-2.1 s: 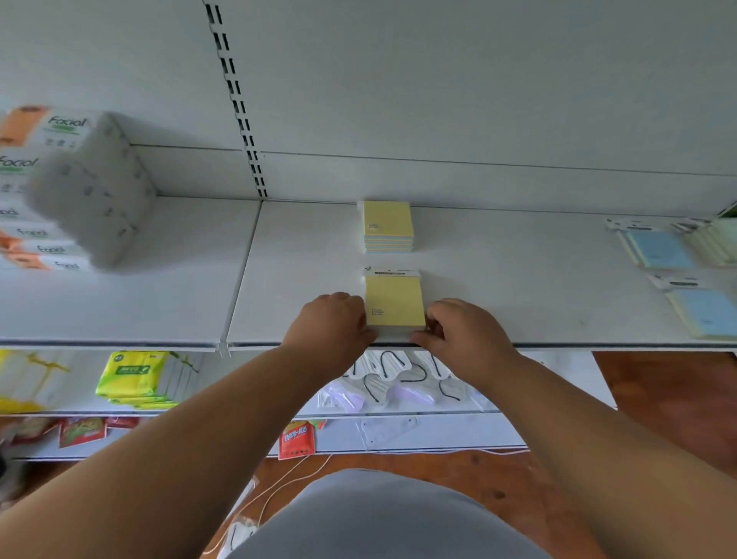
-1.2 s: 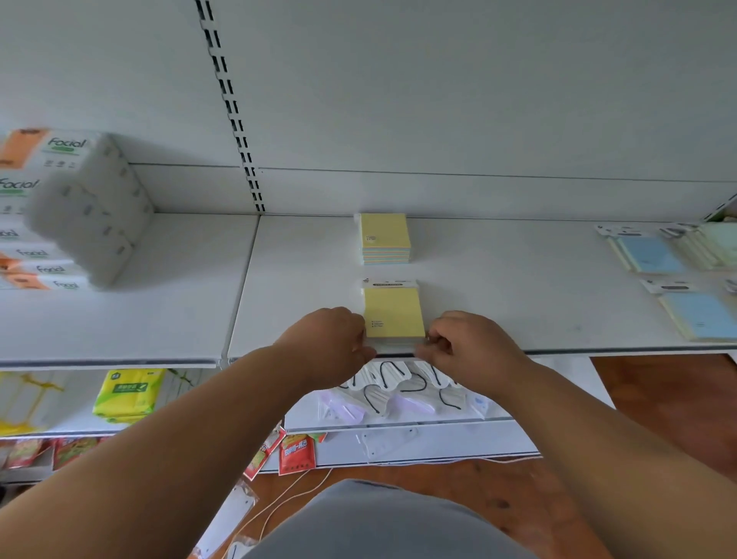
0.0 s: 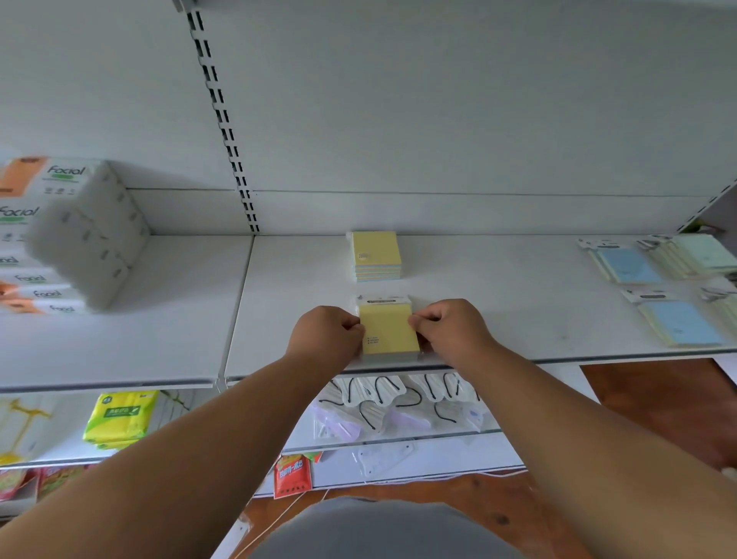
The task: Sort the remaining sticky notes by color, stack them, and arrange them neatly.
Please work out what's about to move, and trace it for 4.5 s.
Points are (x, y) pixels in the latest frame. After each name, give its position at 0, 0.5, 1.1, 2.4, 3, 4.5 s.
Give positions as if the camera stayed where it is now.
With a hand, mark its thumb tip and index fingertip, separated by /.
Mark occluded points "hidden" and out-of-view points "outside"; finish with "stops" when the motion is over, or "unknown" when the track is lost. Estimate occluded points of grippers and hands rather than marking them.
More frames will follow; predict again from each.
stack of yellow sticky note packs: (388, 328) (379, 328) (369, 328) stops
stack of blue sticky note packs: (623, 264) (623, 264) (631, 260) (528, 265) (512, 256) (518, 254)
left hand: (352, 328)/(357, 344) (428, 290)/(431, 292) (606, 280)/(591, 272) (504, 272)/(498, 267) (489, 253)/(479, 253) (508, 281)/(492, 279)
right hand: (411, 317)/(408, 328) (486, 294)/(481, 301) (639, 261)/(644, 266) (549, 274)/(548, 281) (535, 246)/(544, 265) (566, 283)/(565, 278)

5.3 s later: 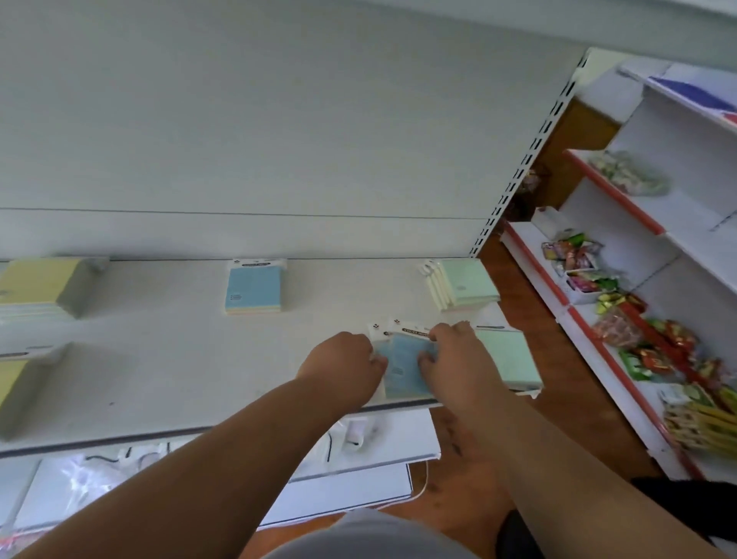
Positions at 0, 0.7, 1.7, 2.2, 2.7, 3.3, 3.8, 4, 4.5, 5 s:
stack of blue sticky note packs: (407, 364) (276, 338) (233, 374) (247, 375) (247, 374) (248, 373) (250, 376) (247, 370) stops
left hand: (379, 352)/(363, 366) (247, 359)/(253, 332) (175, 385)/(186, 379) (220, 408)/(209, 405) (219, 405)/(208, 406) (216, 380)/(215, 381) (213, 381)/(211, 376) (210, 359)/(201, 352) (406, 319)/(402, 314) (457, 277)/(436, 284)
right hand: (423, 348)/(432, 337) (293, 347)/(300, 328) (281, 375)/(287, 389) (272, 407)/(292, 411) (279, 405)/(292, 410) (276, 373)/(282, 383) (280, 375)/(280, 382) (312, 350)/(317, 364) (453, 293)/(451, 293) (457, 274)/(469, 279)

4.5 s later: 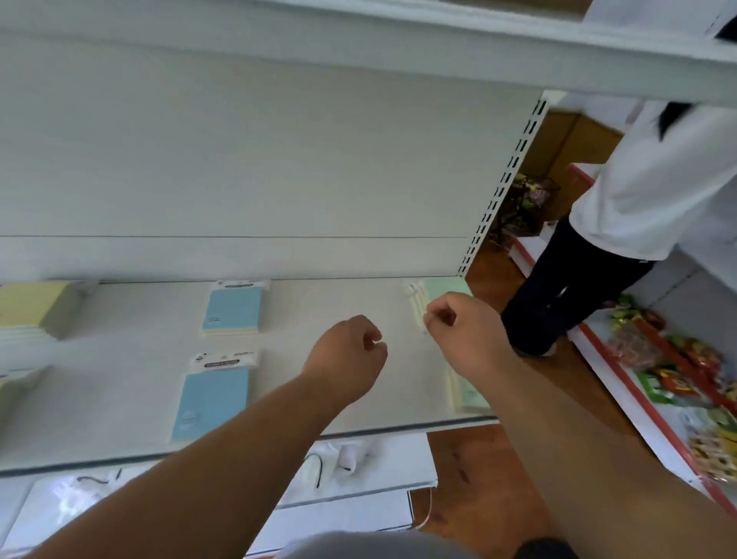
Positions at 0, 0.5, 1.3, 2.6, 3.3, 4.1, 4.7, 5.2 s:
stack of green sticky note packs: (442, 295) (449, 296) (374, 313) (385, 294) (390, 294) (395, 293) stops
left hand: (380, 339)/(378, 333) (439, 295)/(420, 302) (355, 344)/(352, 292) (368, 289)/(361, 309) (372, 318)/(361, 319) (381, 308)/(364, 318) (379, 290)/(377, 306) (382, 290)/(382, 307)
right hand: (428, 312)/(427, 311) (440, 292)/(455, 296) (382, 348)/(376, 298) (399, 293)/(410, 305) (412, 319)/(422, 321) (412, 311)/(424, 316) (412, 286)/(408, 294) (419, 287)/(412, 295)

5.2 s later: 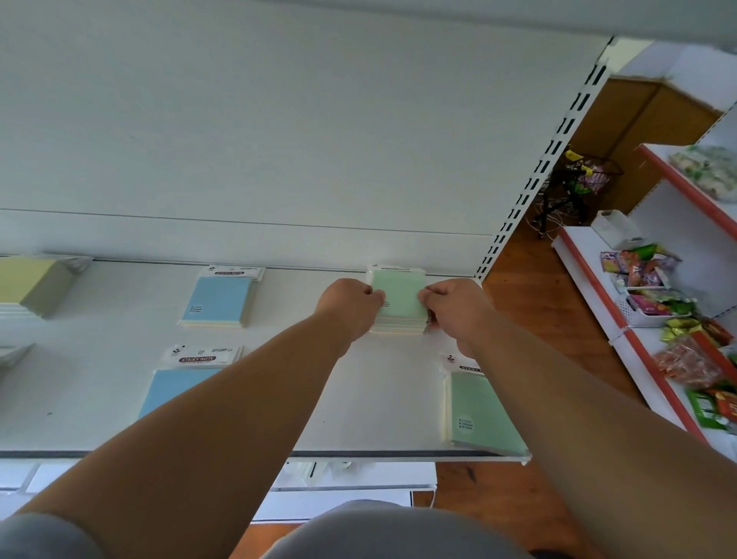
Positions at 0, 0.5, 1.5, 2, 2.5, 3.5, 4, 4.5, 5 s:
stack of green sticky note packs: (481, 411) (481, 411) (435, 412) (409, 409) (403, 418) (415, 417) stops
left hand: (378, 293)/(377, 311) (370, 326)/(368, 347) (396, 421)/(404, 372) (375, 408)/(380, 363) (380, 393)/(367, 417) (384, 434)/(365, 435) (389, 437)/(361, 427) (385, 430)/(366, 429) (384, 410)/(372, 421)
right hand: (421, 293)/(413, 301) (460, 309)/(457, 319) (431, 393)/(442, 363) (425, 411)/(429, 373) (429, 384)/(434, 415) (438, 440)/(450, 444) (441, 440)/(452, 434) (443, 444)/(452, 445) (432, 396)/(432, 405)

